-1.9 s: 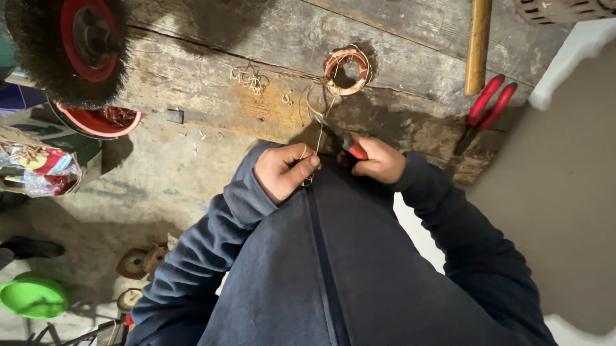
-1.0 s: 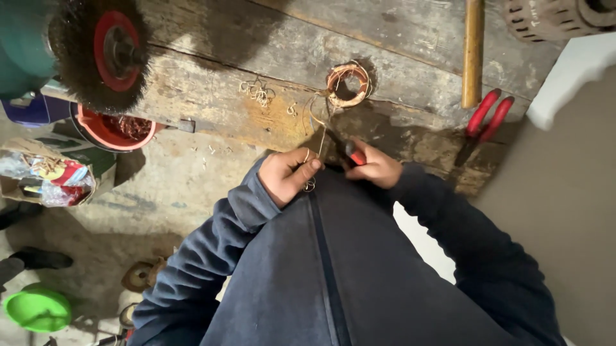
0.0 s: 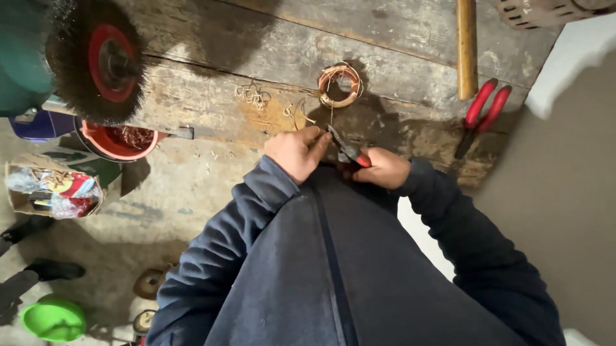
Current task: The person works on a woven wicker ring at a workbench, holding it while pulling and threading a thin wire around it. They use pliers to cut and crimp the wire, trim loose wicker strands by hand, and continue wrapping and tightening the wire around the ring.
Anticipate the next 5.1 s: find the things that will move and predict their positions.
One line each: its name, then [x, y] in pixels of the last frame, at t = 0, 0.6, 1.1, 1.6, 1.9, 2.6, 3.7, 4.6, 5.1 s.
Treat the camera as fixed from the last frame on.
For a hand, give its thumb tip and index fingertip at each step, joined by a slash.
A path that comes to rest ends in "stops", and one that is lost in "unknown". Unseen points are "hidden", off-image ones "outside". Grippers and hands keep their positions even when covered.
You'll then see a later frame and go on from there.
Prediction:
red and black cutting pliers: [352, 154] [351, 157] [349, 157] [340, 162] [347, 156] [348, 159] [357, 160] [345, 167] [389, 152]
tangled length of pale string: [326, 133] [321, 140] [317, 142] [312, 166] [315, 163] [315, 163] [308, 152] [309, 162] [255, 113]
left hand: [331, 140]/[321, 139] [326, 145]/[321, 149] [325, 148]/[323, 150] [320, 147]/[326, 152] [319, 143]/[324, 152] [323, 147]/[326, 153] [308, 159]/[310, 157] [314, 174]/[320, 172] [252, 122]/[261, 119]
right hand: [356, 179]/[347, 170] [357, 181]/[348, 170] [343, 175]/[340, 163] [330, 174]/[334, 156] [342, 176]/[334, 164] [342, 179]/[333, 163] [354, 178]/[350, 165] [341, 177]/[351, 167] [380, 171]/[393, 159]

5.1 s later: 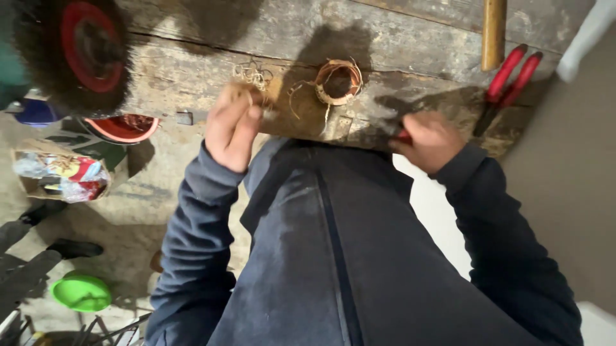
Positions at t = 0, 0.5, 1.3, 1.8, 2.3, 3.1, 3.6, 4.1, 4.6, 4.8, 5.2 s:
copper wire ring bound with string: [339, 83] [339, 83] [350, 81] [353, 134] [345, 154] [347, 136] [351, 132] [354, 147] [354, 124] [350, 117] [332, 140]
red and black cutting pliers: [399, 135] [404, 104] [431, 141] stops
tangled length of pale string: [252, 98] [273, 70] [266, 77] [260, 83] stops
left hand: [252, 107]/[261, 103] [258, 72]/[277, 56] [279, 80]/[272, 66] [337, 136]/[346, 89] [331, 145]/[331, 130] [336, 133]/[334, 125] [329, 135]/[328, 125] [303, 169]/[309, 172] [344, 180]/[342, 178] [343, 156]/[340, 154] [336, 176]/[334, 135]
right hand: [390, 154]/[404, 142] [383, 126]/[405, 92] [342, 100]/[347, 95] [359, 118]/[360, 118] [359, 123]/[351, 120] [339, 132]/[338, 130] [347, 139]/[344, 129] [346, 148]/[356, 134] [367, 125]/[355, 114] [370, 122]/[357, 104] [349, 148]/[341, 136]

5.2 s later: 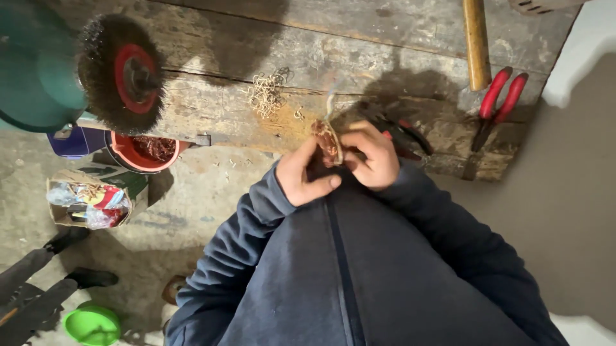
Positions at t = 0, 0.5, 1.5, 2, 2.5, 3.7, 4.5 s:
copper wire ring bound with string: [327, 142] [314, 143] [314, 150] [296, 134] [304, 142] [324, 148] [327, 150]
left hand: [334, 181]/[331, 144] [325, 166]/[326, 153] [319, 171]/[329, 168] [300, 145]/[302, 150] [304, 145]/[303, 151] [312, 169]/[327, 160] [319, 152]/[325, 149]
right hand: [346, 156]/[338, 145] [329, 155]/[325, 137] [331, 160]/[325, 149] [356, 158]/[358, 168] [375, 163]/[373, 171] [327, 172]/[325, 154] [327, 175]/[323, 155]

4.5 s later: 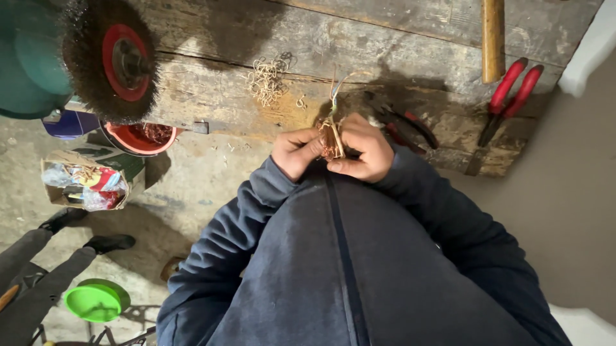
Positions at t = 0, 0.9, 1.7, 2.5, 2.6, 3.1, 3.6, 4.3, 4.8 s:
copper wire ring bound with string: [331, 138] [329, 139] [352, 117] [372, 117] [376, 113] [339, 111] [327, 116] stops
left hand: [322, 140]/[328, 137] [324, 143]/[334, 148] [278, 159]/[284, 168] [304, 191]/[291, 196] [301, 191]/[288, 198] [331, 179]/[336, 186] [286, 61]/[274, 35] outside [360, 10]/outside
right hand: [330, 165]/[326, 144] [333, 165]/[331, 152] [357, 129]/[356, 119] [407, 103]/[393, 115] [408, 105]/[395, 114] [356, 113]/[350, 115] [351, 105]/[349, 97] [371, 28]/outside [375, 4]/outside

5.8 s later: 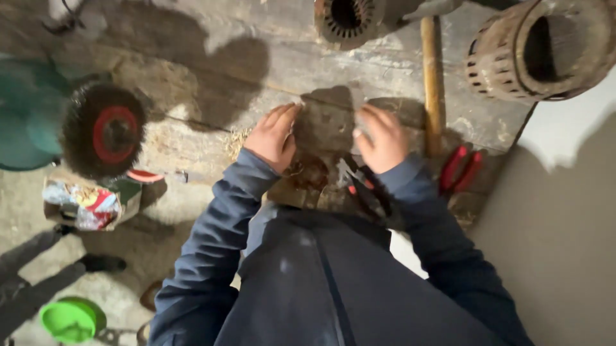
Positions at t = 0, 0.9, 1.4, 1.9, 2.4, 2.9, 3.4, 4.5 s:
copper wire ring bound with string: [309, 173] [324, 170] [315, 170] [305, 177] [300, 184] [301, 178] [299, 174] [286, 118]
left hand: [289, 139]/[297, 102] [300, 189]/[297, 154] [314, 237]/[320, 227] [294, 199]/[289, 170] [299, 202]/[290, 188] [293, 197]/[291, 183] [290, 190]/[292, 176] [290, 141]/[287, 120]
right hand: [356, 130]/[357, 112] [323, 169]/[327, 159] [318, 172]/[327, 163] [314, 178]/[317, 166] [310, 187]/[310, 176] [306, 186]/[309, 167] [303, 178]/[304, 170] [332, 140]/[332, 128]

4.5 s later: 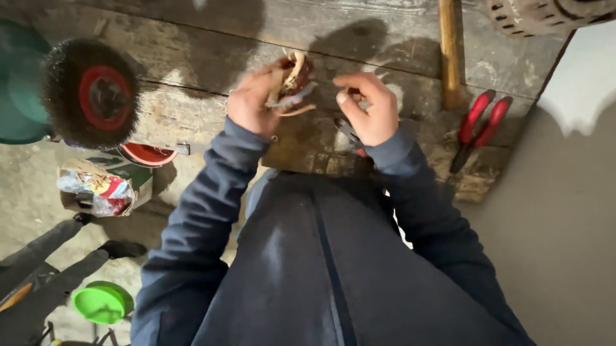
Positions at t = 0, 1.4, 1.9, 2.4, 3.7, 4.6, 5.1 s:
copper wire ring bound with string: [292, 77] [293, 123] [301, 128] [320, 131] [349, 124] [340, 120] [333, 131]
left hand: [295, 99]/[290, 75] [292, 150]/[291, 120] [292, 150]/[291, 144] [290, 153]/[287, 144] [326, 203]/[308, 205] [325, 169]/[321, 149] [306, 158]/[305, 151]
right hand: [342, 95]/[341, 81] [299, 122]/[308, 121] [313, 134]/[313, 121] [328, 140]/[325, 123] [365, 107]/[366, 104] [364, 108]/[356, 106] [361, 120]/[344, 115]

